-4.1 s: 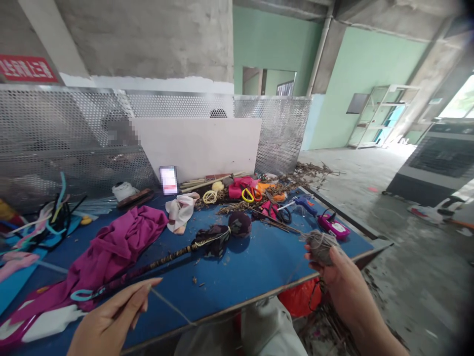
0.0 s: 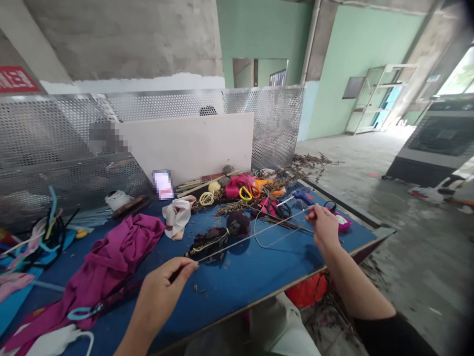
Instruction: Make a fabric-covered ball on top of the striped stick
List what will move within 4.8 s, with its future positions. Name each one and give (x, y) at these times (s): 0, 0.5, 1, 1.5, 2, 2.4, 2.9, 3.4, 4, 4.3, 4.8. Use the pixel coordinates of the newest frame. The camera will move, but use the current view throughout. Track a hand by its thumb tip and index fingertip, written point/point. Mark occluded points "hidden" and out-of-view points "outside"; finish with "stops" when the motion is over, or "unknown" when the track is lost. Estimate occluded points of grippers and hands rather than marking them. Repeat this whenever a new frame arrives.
striped stick with dark fabric ball: (211, 242) (211, 242) (211, 242) (223, 235) (223, 237) (225, 224) (224, 227) (222, 232) (220, 237) (217, 235) (217, 251)
blue hot glue gun: (303, 198) (303, 198) (303, 198) (303, 198) (303, 198) (303, 198) (303, 198) (303, 198) (309, 189) (318, 185) (266, 261)
grey yarn strand: (259, 233) (259, 243) (256, 246) (262, 244) stops
left hand: (195, 264)/(196, 269) (197, 258)/(195, 263) (230, 254)/(232, 265) (221, 234)/(223, 230) (220, 236)/(221, 242) (236, 221)/(229, 216) (234, 226)/(233, 228) unknown
right hand: (315, 200)/(311, 209) (286, 217)/(288, 207) (276, 229)/(274, 239) (285, 224)/(286, 219) (234, 237)/(234, 208) (235, 225)/(231, 200) (238, 221)/(235, 197) (267, 203)/(272, 188) (309, 197)/(313, 191) (308, 193)/(305, 192) (256, 272)/(252, 271)

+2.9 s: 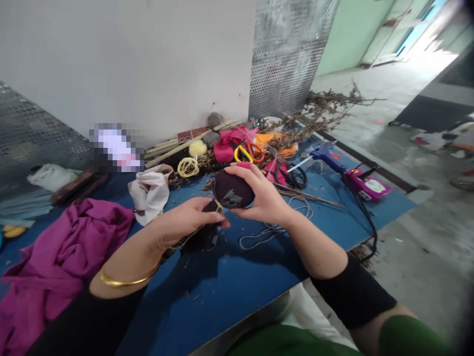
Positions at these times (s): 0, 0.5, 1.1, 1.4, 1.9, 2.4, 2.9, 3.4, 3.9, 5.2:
striped stick with dark fabric ball: (213, 213) (211, 217) (209, 220) (204, 223) (204, 265) (212, 286) (210, 285) (208, 288) (208, 287) (210, 282)
blue hot glue gun: (328, 157) (328, 157) (332, 146) (378, 141) (301, 319) (292, 314) (289, 316) (290, 333) outside outside
right hand: (233, 208)/(226, 171) (276, 174)/(284, 149) (331, 159)/(337, 150) (351, 158)/(342, 154) (282, 332)/(272, 323) (275, 325)/(276, 318) (275, 327)/(282, 331) (274, 341)/(279, 334) outside outside

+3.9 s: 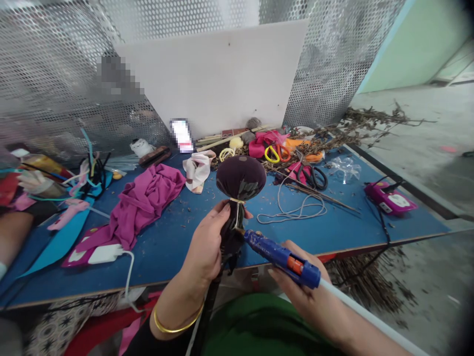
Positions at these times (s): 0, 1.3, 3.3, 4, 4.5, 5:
striped stick with dark fabric ball: (234, 222) (237, 221) hidden (229, 226) (245, 226) (246, 229)
blue hot glue gun: (284, 259) (289, 273) (349, 167) stops
grey yarn strand: (295, 209) (295, 209) (283, 211) (285, 213) (308, 209) (310, 207)
right hand: (271, 268)/(286, 278) (278, 279)/(283, 283) (294, 212)/(292, 214) (300, 210)/(299, 214) (259, 225)/(255, 234) (262, 223)/(258, 216)

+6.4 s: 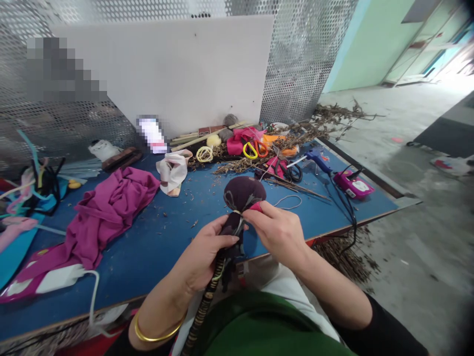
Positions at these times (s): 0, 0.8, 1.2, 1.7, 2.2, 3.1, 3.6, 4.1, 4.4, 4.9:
striped stick with dark fabric ball: (233, 230) (237, 234) (239, 237) (240, 236) (239, 239) (240, 243) (237, 244) (236, 244) (237, 246) (238, 248)
grey yarn strand: (285, 202) (287, 202) (287, 201) (288, 202) (286, 202) (288, 201) (281, 208) stops
left hand: (243, 240)/(246, 219) (248, 244)/(248, 218) (250, 247)/(251, 224) (249, 248)/(253, 229) (244, 247)/(249, 230) (254, 238)/(254, 238) (252, 239)/(251, 236) (247, 237)/(249, 244) (252, 241)/(251, 242) (250, 236)/(250, 239)
right hand: (252, 216)/(247, 222) (253, 219)/(254, 223) (256, 218)/(258, 222) (258, 219)/(253, 224) (255, 223)/(253, 226) (260, 223)/(261, 228) (257, 243)/(247, 230) (272, 242)/(261, 231) (264, 248)/(250, 234) (261, 250)/(248, 236)

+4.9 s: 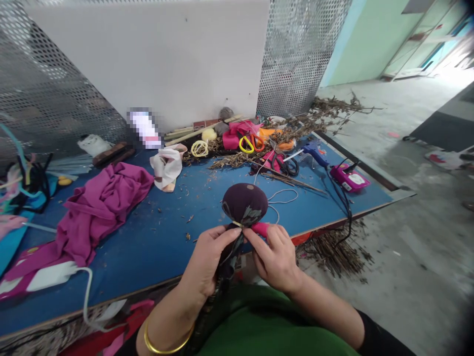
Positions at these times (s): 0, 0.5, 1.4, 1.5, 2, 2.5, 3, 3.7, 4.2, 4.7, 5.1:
striped stick with dark fabric ball: (233, 243) (225, 235) (212, 212) (211, 212) (215, 213) (233, 221) (244, 229) (241, 232) stops
grey yarn strand: (275, 204) (270, 208) (266, 201) (265, 202) (259, 202) (277, 198) (291, 199) stops
left hand: (244, 231)/(244, 234) (234, 219)/(237, 232) (219, 212)/(223, 194) (219, 212)/(223, 195) (227, 210)/(225, 202) (244, 216)/(229, 195) (242, 260)/(232, 211) (225, 228)/(225, 234) (232, 247)/(236, 251) (233, 236)/(221, 219) (227, 243)/(237, 241)
right hand: (256, 244)/(242, 231) (285, 223)/(284, 224) (228, 222)/(225, 225) (226, 227)/(220, 229) (217, 260)/(206, 252) (240, 214)/(238, 217) (249, 213)/(242, 217) (244, 216)/(235, 220) (242, 217)/(235, 223) (242, 218)/(239, 225) (241, 217)/(236, 222)

